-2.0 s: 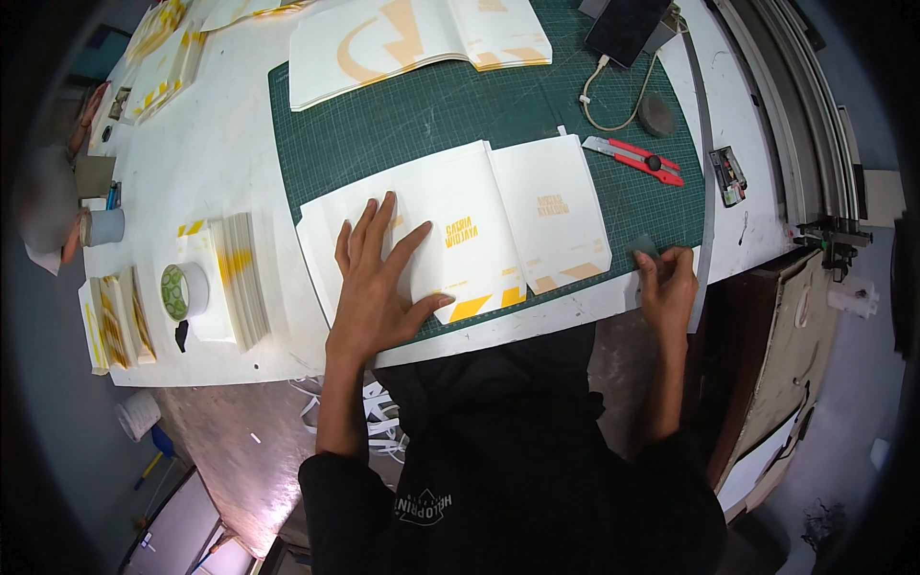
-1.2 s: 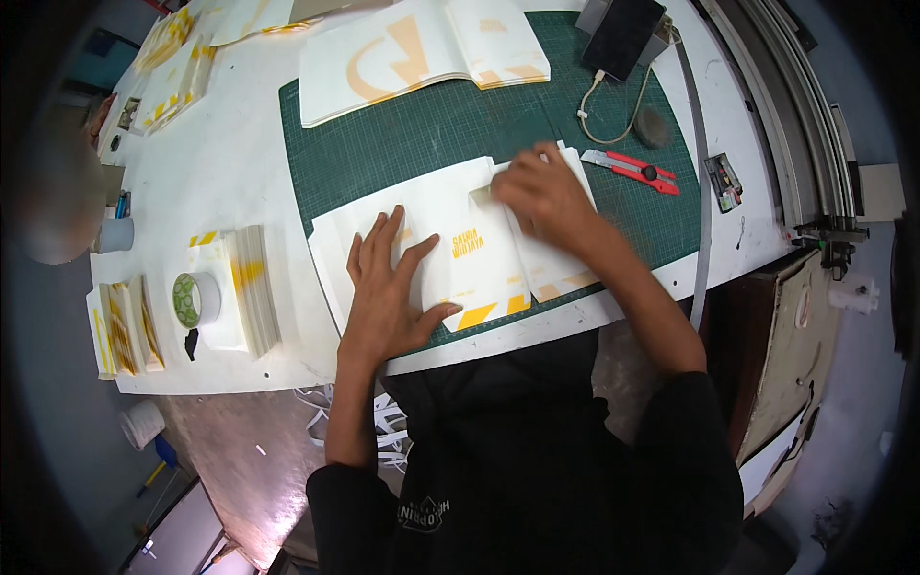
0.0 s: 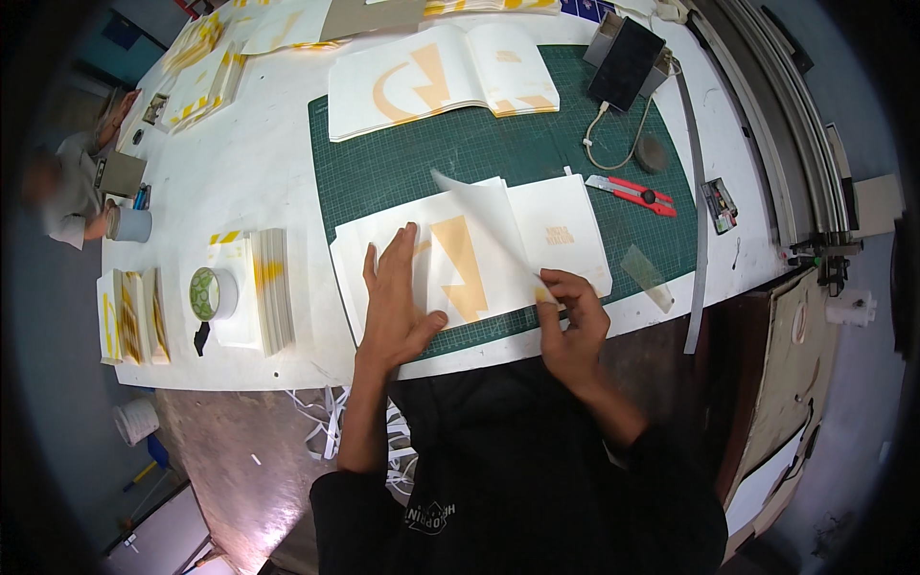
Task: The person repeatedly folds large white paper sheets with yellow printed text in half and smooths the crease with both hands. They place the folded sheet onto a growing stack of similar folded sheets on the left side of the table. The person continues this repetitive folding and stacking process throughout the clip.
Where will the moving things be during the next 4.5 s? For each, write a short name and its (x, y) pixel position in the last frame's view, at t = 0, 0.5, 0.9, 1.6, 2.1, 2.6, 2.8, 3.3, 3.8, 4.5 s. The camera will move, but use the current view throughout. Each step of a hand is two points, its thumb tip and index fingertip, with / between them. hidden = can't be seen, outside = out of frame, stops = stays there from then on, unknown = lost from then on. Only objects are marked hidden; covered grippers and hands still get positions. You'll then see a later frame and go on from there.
white paper sheet with yellow print: (453, 262) (491, 227) (457, 49) (447, 71) stops
red utility knife: (634, 194) (634, 194) (634, 194) (634, 194) (634, 194) (634, 194) (634, 194) (624, 202) (622, 194) (578, 113)
left hand: (465, 319)/(418, 230) (420, 321)/(430, 259) (334, 139)/(343, 62) (470, 130)/(460, 89) (495, 115)/(483, 83) (529, 111)/(506, 75) (524, 118)/(510, 82) (519, 122)/(510, 84) (481, 176)/(472, 125) (445, 302)/(435, 270)
right hand: (537, 298)/(548, 284) (581, 277)/(572, 250) (540, 86)/(531, 74) (525, 117)/(531, 120) (552, 212)/(554, 178) (548, 214)/(550, 186) (579, 190)/(583, 163) (629, 195)/(628, 179) (629, 214)/(633, 196) (568, 183)/(561, 161)

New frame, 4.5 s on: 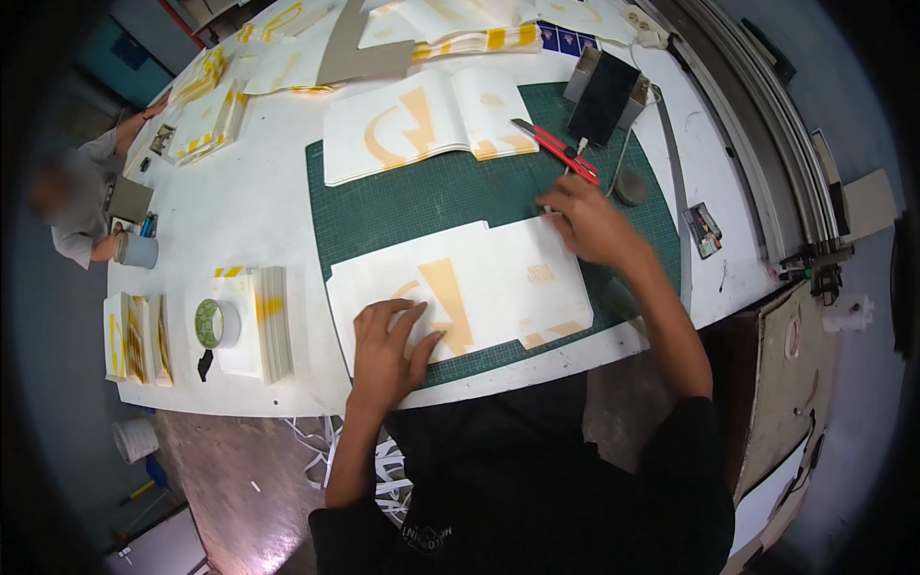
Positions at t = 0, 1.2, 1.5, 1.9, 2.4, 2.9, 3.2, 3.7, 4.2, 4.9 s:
white paper sheet with yellow print: (463, 293) (463, 293) (463, 293) (463, 293) (462, 292) (463, 292) (452, 293) (441, 300) (437, 299) (429, 299)
right hand: (549, 220)/(543, 199) (539, 241)/(541, 223) (541, 240)/(539, 225) (540, 241)/(539, 226) (534, 237)/(543, 207) (562, 273)/(566, 266) (501, 327)/(495, 308) (505, 326)/(500, 314) (510, 332)/(510, 322) (508, 339)/(512, 326)

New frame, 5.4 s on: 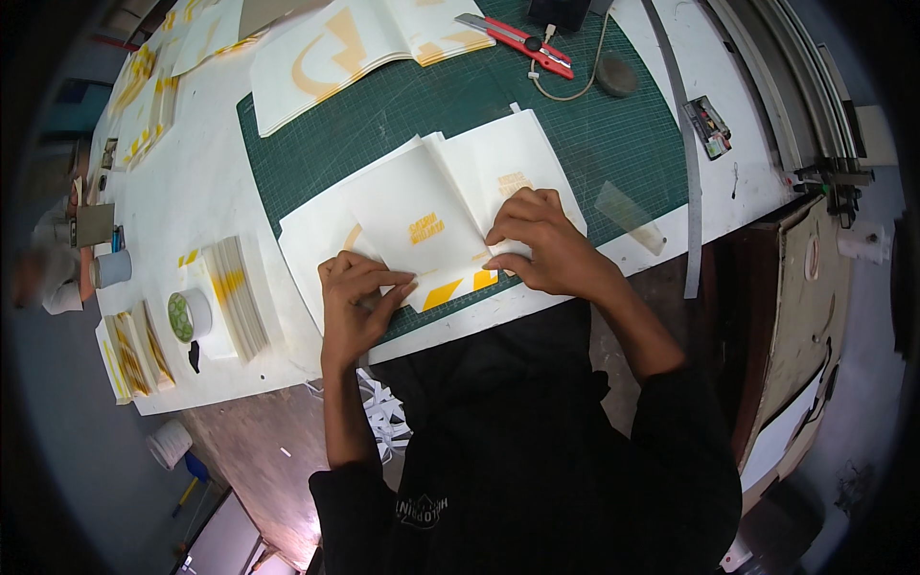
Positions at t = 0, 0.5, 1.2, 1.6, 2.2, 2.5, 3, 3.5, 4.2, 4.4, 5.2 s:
clear plastic creasing strip: (630, 217) (630, 217) (630, 217) (630, 217) (630, 217) (630, 217) (630, 217) (630, 217) (615, 214) (489, 254) (504, 290)
left hand: (409, 290)/(407, 276) (408, 292)/(407, 277) (401, 293)/(402, 283) (405, 291)/(404, 280) (414, 291)/(412, 277) (417, 293)/(412, 277) (413, 289)/(398, 243) stops
right hand: (495, 270)/(493, 248) (507, 253)/(503, 238) (497, 263)/(498, 243) (492, 267)/(493, 245) (499, 263)/(501, 238) (502, 261)/(503, 239) (502, 262)/(502, 237) (433, 142)/(447, 118) (607, 222)/(630, 206) (511, 251)/(502, 233) (531, 277)/(512, 274)

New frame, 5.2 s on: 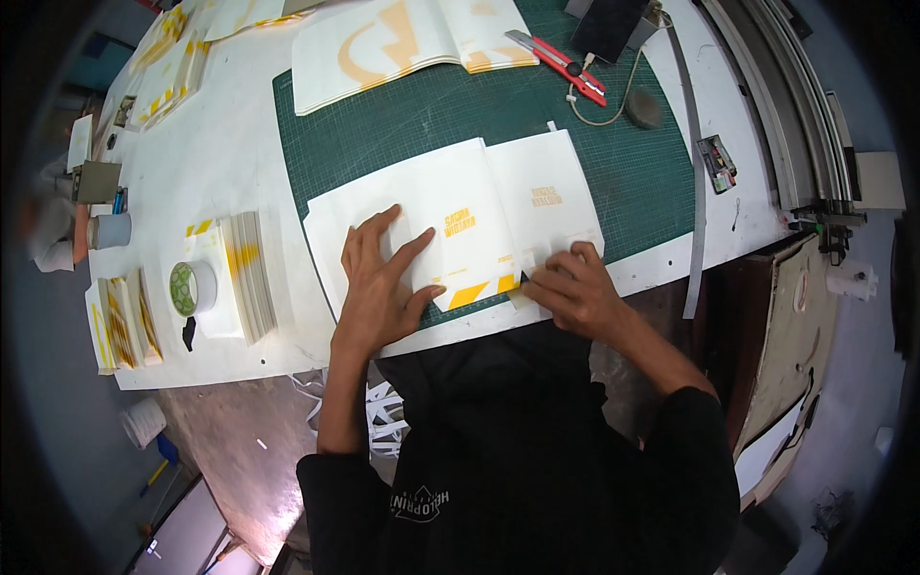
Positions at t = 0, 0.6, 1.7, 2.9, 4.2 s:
white paper sheet with yellow print: (428, 227) (426, 228) (439, 225) (460, 219) outside
clear plastic creasing strip: (522, 295) (636, 225) (636, 225) (636, 225) hidden
left hand: (435, 292)/(428, 239) (423, 268)/(396, 210) (394, 253)/(374, 205) (461, 242)/(422, 198) (312, 92)/(330, 9)
right hand: (545, 285)/(530, 280) (496, 295)/(491, 269) (533, 269)/(539, 253) (560, 260)/(570, 254) (527, 6)/(520, 3)

